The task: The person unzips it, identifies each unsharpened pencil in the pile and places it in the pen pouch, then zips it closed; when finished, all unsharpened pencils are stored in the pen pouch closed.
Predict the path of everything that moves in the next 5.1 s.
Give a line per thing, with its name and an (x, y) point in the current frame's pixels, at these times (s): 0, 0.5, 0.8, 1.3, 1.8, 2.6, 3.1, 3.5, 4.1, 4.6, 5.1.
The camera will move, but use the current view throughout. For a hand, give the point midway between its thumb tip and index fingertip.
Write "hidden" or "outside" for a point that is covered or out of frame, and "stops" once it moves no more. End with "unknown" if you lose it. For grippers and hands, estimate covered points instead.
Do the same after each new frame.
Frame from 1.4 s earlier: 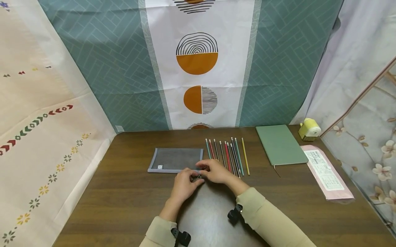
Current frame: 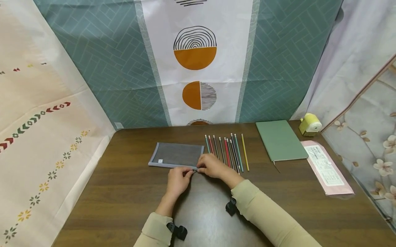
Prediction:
left hand: (191, 171) (185, 171) (181, 170) (160, 170) (145, 173) (138, 176) (146, 174) (153, 176) (154, 177) (161, 180) (167, 178)
right hand: (195, 170) (193, 170) (194, 170) (196, 168) (197, 168) (198, 167) (198, 166) (199, 165) (199, 163) (197, 158) (204, 152)

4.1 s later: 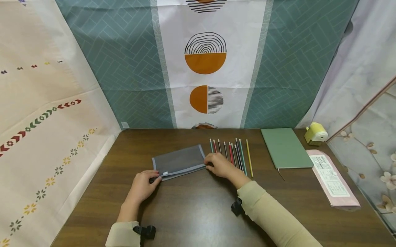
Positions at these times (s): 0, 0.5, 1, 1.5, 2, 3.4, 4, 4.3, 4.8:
gray mesh zipper pen pouch: (179, 161) (180, 160) (180, 159) (180, 158) (180, 157) (181, 153) (184, 153) stops
yellow pencil: (249, 158) (249, 158) (249, 158) (249, 158) (249, 158) (249, 156) (252, 157) (244, 154) (231, 156)
left hand: (158, 177) (166, 181) (171, 179) (176, 179) (179, 178) (183, 170) stops
right hand: (203, 166) (202, 161) (209, 156) (219, 152) (227, 150) (248, 155) (249, 157) (243, 153) (229, 155)

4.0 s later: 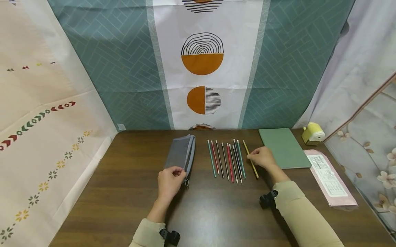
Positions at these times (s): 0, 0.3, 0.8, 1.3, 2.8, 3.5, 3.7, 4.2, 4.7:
yellow pencil: (251, 159) (243, 157) (230, 160) (223, 159) (206, 157) (200, 154) (200, 154) (197, 161) hidden
right hand: (247, 158) (241, 153) (227, 156) (219, 156) (199, 156) (194, 153) stops

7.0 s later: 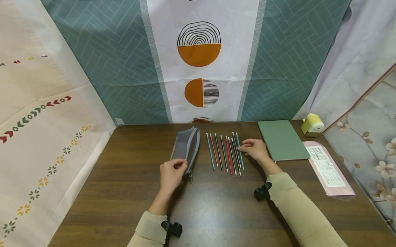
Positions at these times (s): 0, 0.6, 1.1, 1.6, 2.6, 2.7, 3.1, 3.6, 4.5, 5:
teal pencil: (240, 152) (244, 151) (248, 151) (247, 149) (232, 149) (228, 150) (216, 151) (201, 152) (196, 153) hidden
right hand: (239, 146) (242, 148) (245, 150) (245, 147) (229, 146) (225, 146) (213, 149) (199, 150) (194, 147) (193, 147)

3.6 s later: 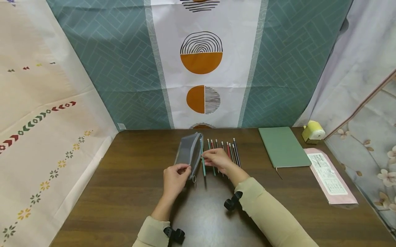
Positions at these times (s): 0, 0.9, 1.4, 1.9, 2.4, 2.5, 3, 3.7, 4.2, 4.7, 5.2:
teal pencil: (209, 144) (209, 144) (209, 144) (209, 144) (209, 144) (209, 144) (209, 144) (209, 155) (208, 154) (210, 153) (210, 149)
right hand: (200, 155) (195, 152) (195, 152) (200, 147) (208, 145) (209, 146) (208, 151) (207, 154) (207, 155) (208, 155) (208, 150)

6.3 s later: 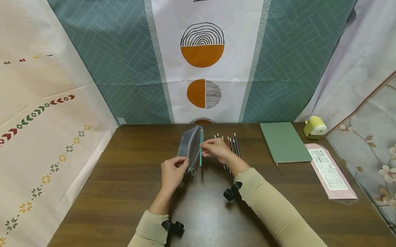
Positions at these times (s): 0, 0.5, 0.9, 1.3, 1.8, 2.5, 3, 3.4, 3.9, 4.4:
red pencil: (230, 144) (230, 144) (230, 144) (230, 144) (230, 144) (230, 144) (230, 144) (230, 144) (229, 152) (229, 152)
right hand: (198, 146) (195, 147) (194, 149) (194, 149) (204, 141) (220, 141) (227, 145) (228, 150) stops

